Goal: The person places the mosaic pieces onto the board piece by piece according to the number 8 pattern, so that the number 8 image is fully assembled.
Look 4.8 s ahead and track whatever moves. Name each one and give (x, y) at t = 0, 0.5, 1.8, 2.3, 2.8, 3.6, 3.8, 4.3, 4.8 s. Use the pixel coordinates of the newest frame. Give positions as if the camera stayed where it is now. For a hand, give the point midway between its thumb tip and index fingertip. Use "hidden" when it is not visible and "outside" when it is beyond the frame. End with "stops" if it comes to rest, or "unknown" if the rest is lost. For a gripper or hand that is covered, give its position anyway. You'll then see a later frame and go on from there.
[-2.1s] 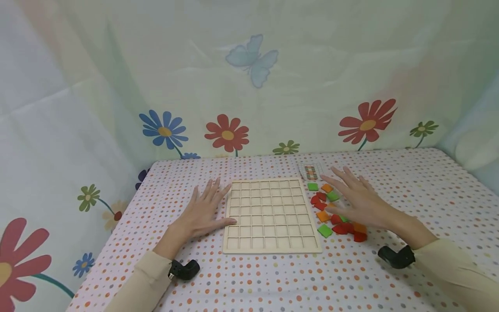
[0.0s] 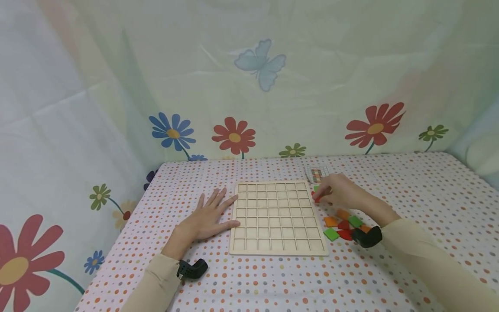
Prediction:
red quarter-circle tile: (317, 198) (274, 188) (263, 194) stops
right hand: (327, 202) (285, 189) (270, 192) (270, 194) (272, 195) (354, 234) (371, 231) stops

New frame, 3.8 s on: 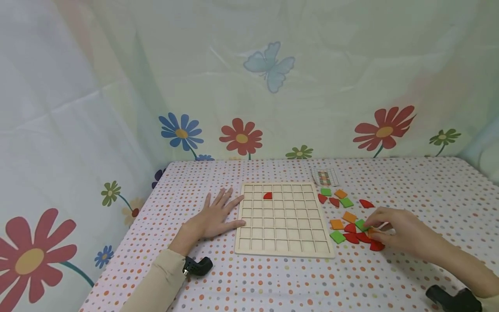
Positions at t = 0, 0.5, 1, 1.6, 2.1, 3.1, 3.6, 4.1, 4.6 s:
orange square tile: (373, 233) (371, 232) (372, 232) (373, 232) (369, 225) (280, 194) stops
right hand: (378, 235) (381, 233) (380, 234) (383, 233) (377, 225) (288, 192) stops

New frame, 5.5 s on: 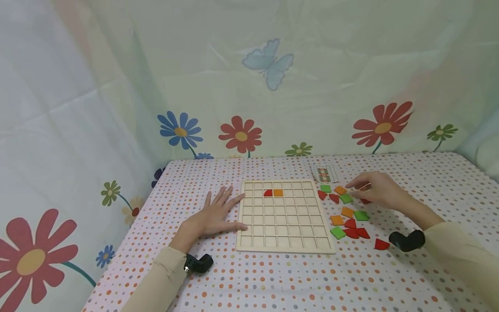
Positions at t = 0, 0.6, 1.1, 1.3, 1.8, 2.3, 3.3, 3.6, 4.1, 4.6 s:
red quarter-circle tile: (366, 200) (363, 196) (367, 196) (366, 195) (313, 188) (289, 188) stops
right hand: (360, 192) (376, 199) (378, 199) (376, 197) (322, 191) (298, 187) (296, 189) (296, 190) (297, 191) (303, 195)

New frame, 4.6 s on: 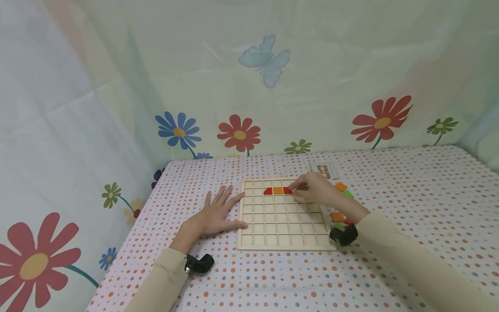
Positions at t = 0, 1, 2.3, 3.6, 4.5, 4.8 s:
green square tile: hidden (341, 231) (322, 222) (269, 199) stops
right hand: (302, 193) (346, 236) (331, 223) (276, 196) (276, 197) (279, 202)

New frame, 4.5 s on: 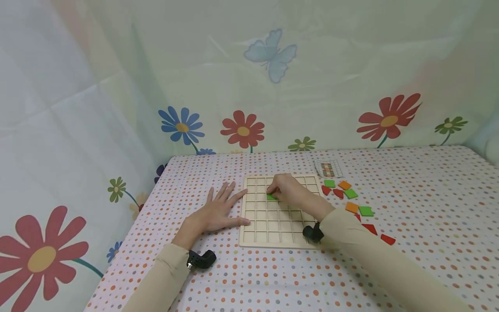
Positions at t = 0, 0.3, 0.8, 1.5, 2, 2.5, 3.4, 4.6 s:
green square tile: (366, 211) (366, 211) (366, 211) (364, 209) (364, 208) (363, 207) (320, 195) (293, 196)
right hand: (280, 195) (282, 200) (312, 223) (371, 211) unknown

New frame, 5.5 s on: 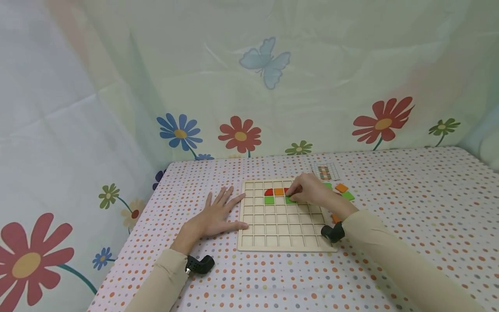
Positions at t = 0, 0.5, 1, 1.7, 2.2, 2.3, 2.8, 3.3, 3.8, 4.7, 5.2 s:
red quarter-circle tile: (361, 237) (361, 237) (361, 237) (360, 236) (361, 236) (360, 236) (361, 237) (326, 220) (292, 204) (270, 207) (270, 207)
right hand: (300, 198) (315, 212) (361, 239) (367, 237) stops

